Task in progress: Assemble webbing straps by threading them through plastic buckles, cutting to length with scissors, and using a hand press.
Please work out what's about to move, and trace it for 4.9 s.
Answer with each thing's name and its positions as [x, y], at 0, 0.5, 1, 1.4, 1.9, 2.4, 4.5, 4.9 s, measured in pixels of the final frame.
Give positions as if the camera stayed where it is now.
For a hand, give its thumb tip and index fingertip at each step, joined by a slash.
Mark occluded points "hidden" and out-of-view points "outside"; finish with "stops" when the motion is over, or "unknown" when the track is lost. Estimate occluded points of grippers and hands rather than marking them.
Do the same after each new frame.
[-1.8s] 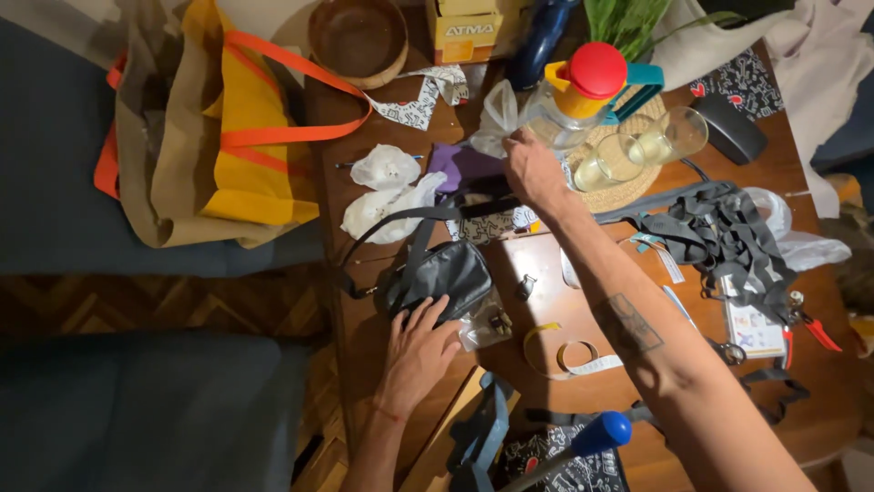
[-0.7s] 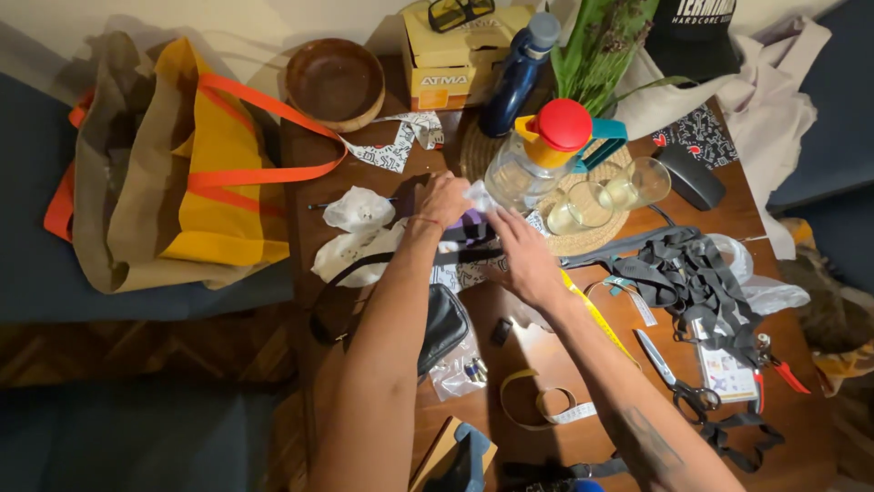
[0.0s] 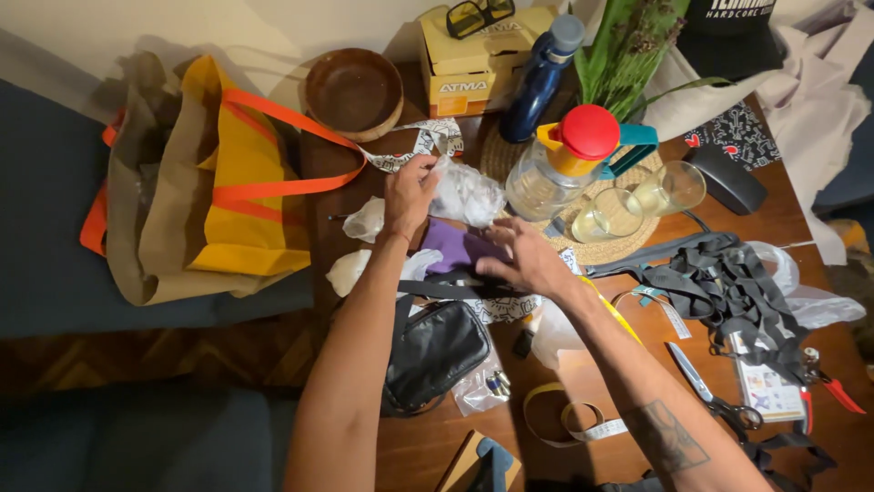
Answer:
crumpled translucent plastic bag: [466, 193] [465, 199] [470, 197] [469, 196] [470, 179] [447, 178] [442, 193] [442, 193]
clear plastic bag of buckles: [774, 267] [774, 267] [774, 267] [774, 267] [774, 267] [774, 267] outside [719, 402]
left hand: [438, 173]/[437, 162] [458, 255]/[465, 243] [442, 228]/[450, 206] [445, 208]/[450, 190] [469, 164]/[473, 149] [442, 211]/[457, 180] outside [713, 421]/[712, 401]
right hand: [476, 270]/[483, 237] [481, 243]/[459, 230] [477, 232]/[472, 225] [484, 218]/[486, 218] [450, 222]/[474, 166] [519, 290]/[520, 253] outside [739, 400]/[740, 391]

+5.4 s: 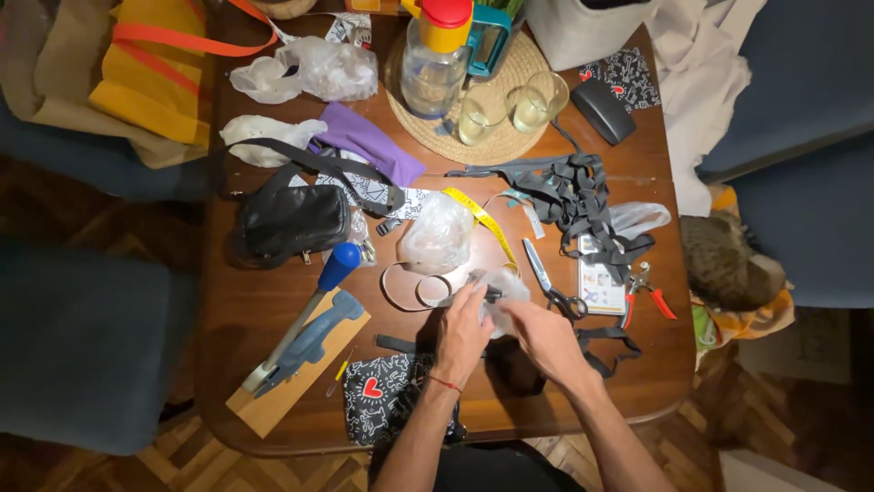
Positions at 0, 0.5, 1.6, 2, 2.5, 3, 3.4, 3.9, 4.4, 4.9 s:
clear plastic bag of buckles: [501, 299] [491, 295] [507, 298] [522, 273] [517, 168] [517, 149] stops
black plastic buckle: hidden [493, 292] [515, 286] [538, 272] [574, 274] [445, 350] [452, 359] [479, 366] [482, 352] [497, 352]
long black webbing strap: [597, 348] [597, 348] [597, 348] [597, 348] [597, 348] [597, 348] [549, 355] [554, 357] [566, 349] [570, 347]
left hand: [489, 318]/[486, 287] [483, 320]/[483, 289] [508, 306]/[505, 280] [523, 286]/[520, 254] [508, 215]/[520, 171] [426, 352]/[427, 329] [385, 359]/[394, 343] [413, 331]/[415, 328] [479, 331]/[482, 317] [477, 339]/[481, 334]
right hand: [515, 321]/[498, 306] [493, 304]/[500, 295] [518, 283]/[511, 303] [543, 280]/[530, 279] [577, 279]/[576, 271] [454, 351]/[456, 336] [448, 366]/[457, 348] [469, 375]/[478, 356] [485, 356]/[489, 337] [497, 357]/[502, 332]

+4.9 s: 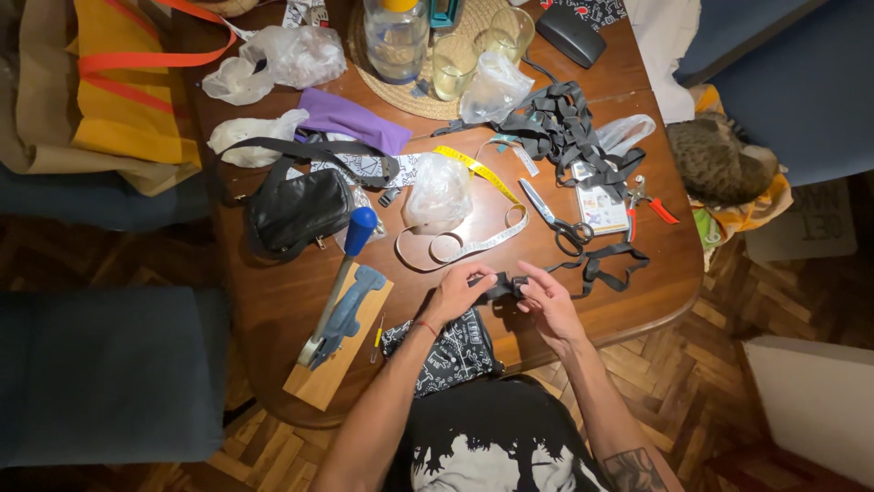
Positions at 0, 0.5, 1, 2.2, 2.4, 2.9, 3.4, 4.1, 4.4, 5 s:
black plastic buckle: [518, 284] [509, 287] [502, 287] [493, 289] [487, 291] [494, 287] [490, 283] stops
long black webbing strap: [584, 267] [582, 266] [584, 264] [562, 272] [550, 277] [535, 268] [527, 259] stops
black leather shoulder bag: [299, 209] [299, 209] [299, 209] [299, 209] [299, 209] [299, 209] [297, 205] [272, 197] [269, 198] [282, 209]
left hand: [497, 277]/[499, 272] [492, 284]/[494, 280] [490, 285]/[494, 282] [490, 288]/[490, 281] [485, 294]/[482, 282] [227, 273]/[227, 264] [244, 190]/[237, 187] [207, 155]/[220, 155] [206, 177]/[221, 167] [241, 238]/[228, 225]
right hand: [519, 289]/[519, 266] [515, 284]/[510, 269] [509, 287]/[504, 267] [496, 280]/[490, 276] [485, 280]/[488, 283] [492, 278]/[496, 289] [492, 283]/[494, 296] stops

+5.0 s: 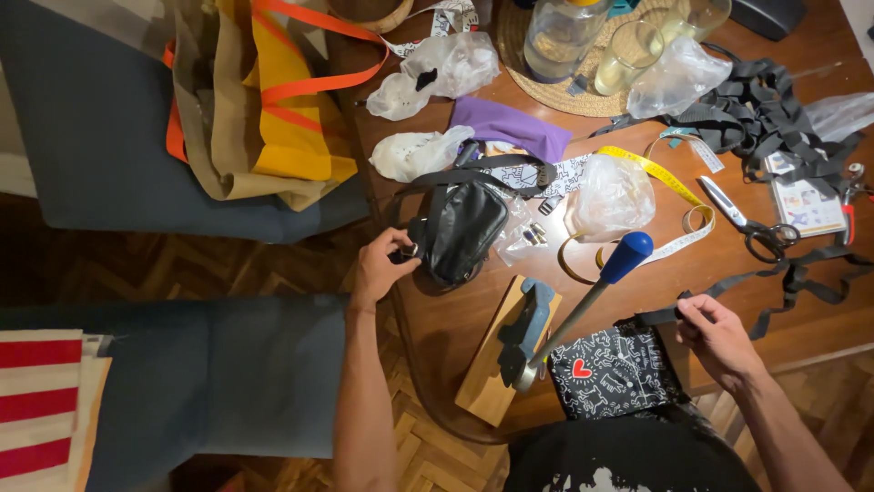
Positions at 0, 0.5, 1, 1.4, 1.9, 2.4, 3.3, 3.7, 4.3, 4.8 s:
black plastic buckle: [683, 301] [682, 301] [682, 300] [684, 302] [686, 303] [687, 310] [716, 267] [674, 305] [694, 316] [689, 323]
long black webbing strap: [787, 280] [786, 280] [788, 278] [789, 279] [791, 284] [796, 285] [758, 320] [754, 295] [734, 290] [752, 298]
black patterned pouch with red heart: [613, 372] [613, 372] [613, 372] [613, 372] [613, 372] [613, 372] [629, 384] stops
left hand: [419, 259]/[408, 247] [413, 264]/[404, 230] [410, 261]/[405, 221] [417, 264]/[412, 225] [391, 267]/[388, 236] [681, 483]/[691, 477] [681, 356]/[671, 314] [695, 327]/[671, 339] [650, 308]/[644, 333] [694, 362]/[684, 317]
right hand: [681, 304]/[684, 314] [680, 305]/[683, 314] [681, 305]/[683, 316] [681, 306]/[682, 316] [679, 304]/[681, 314] [692, 302]/[673, 299] [722, 263]/[710, 253] [671, 298]/[659, 293] [687, 337]/[689, 358] [690, 344]/[681, 345]

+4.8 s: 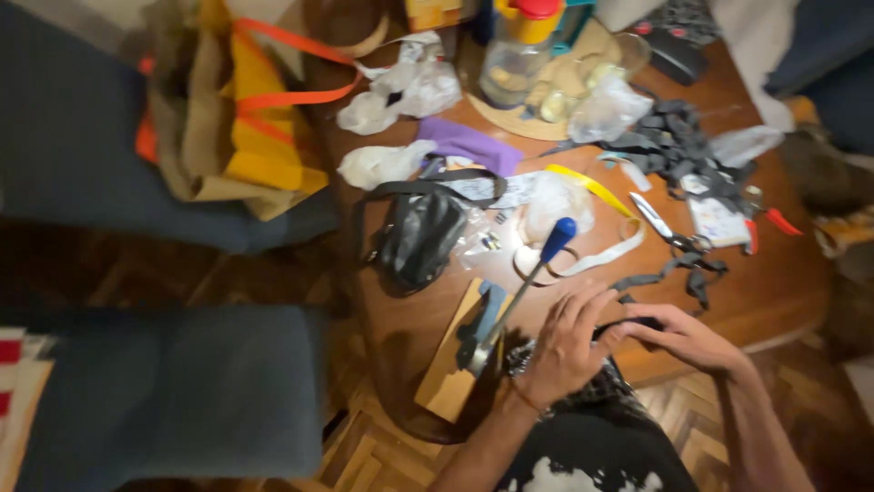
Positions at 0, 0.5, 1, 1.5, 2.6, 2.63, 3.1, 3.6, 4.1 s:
black plastic buckle: [623, 310] [617, 314] [614, 330] [602, 317] [598, 331] [597, 331] [598, 332] [593, 337] [592, 339]
long black webbing strap: [669, 280] [681, 274] [690, 277] stops
left hand: [620, 331]/[614, 295] [585, 305]/[590, 321] [594, 320]/[597, 326] [596, 323]/[599, 324] [580, 324]/[586, 331] [580, 324]/[587, 331] [589, 326]/[597, 334] [580, 333]/[587, 336] [574, 337]/[578, 340]
right hand: [624, 328]/[617, 330] [619, 327]/[621, 284] [620, 324]/[624, 303] [600, 327]/[604, 305] [601, 346]/[607, 312] [601, 346]/[607, 312] [599, 345]/[604, 312] [598, 347]/[602, 318] [597, 352]/[600, 323]

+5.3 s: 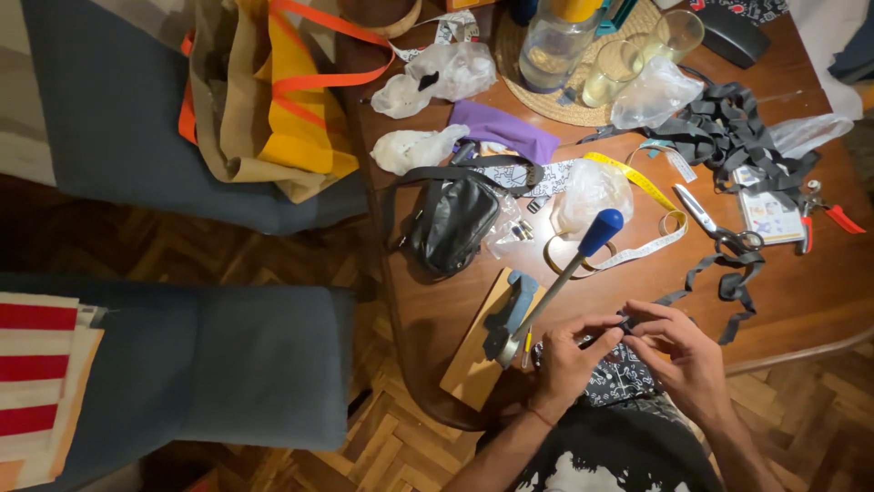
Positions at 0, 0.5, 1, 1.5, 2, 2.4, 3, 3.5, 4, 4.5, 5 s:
black plastic buckle: [627, 324] [626, 322] [621, 336] [630, 346] [636, 337] [636, 339] [632, 349] [640, 343] [633, 334] [628, 337] [629, 342]
left hand: [619, 330]/[622, 317] [627, 339]/[619, 313] [626, 336]/[611, 318] [637, 351]/[634, 343] [640, 361]/[627, 334] [630, 341]/[627, 324] [636, 349]/[632, 336] [636, 344]/[629, 332] [632, 343]/[625, 328] [627, 332]/[619, 327] [626, 335]/[618, 321]
right hand: [629, 343]/[627, 337] [636, 335]/[634, 327] [633, 351]/[637, 346] [632, 352]/[656, 332] [635, 347]/[638, 332] [634, 345]/[640, 342] [645, 345]/[630, 344] [622, 353]/[629, 332] [628, 343]/[632, 323] [628, 344]/[632, 315] [639, 347]/[641, 319]

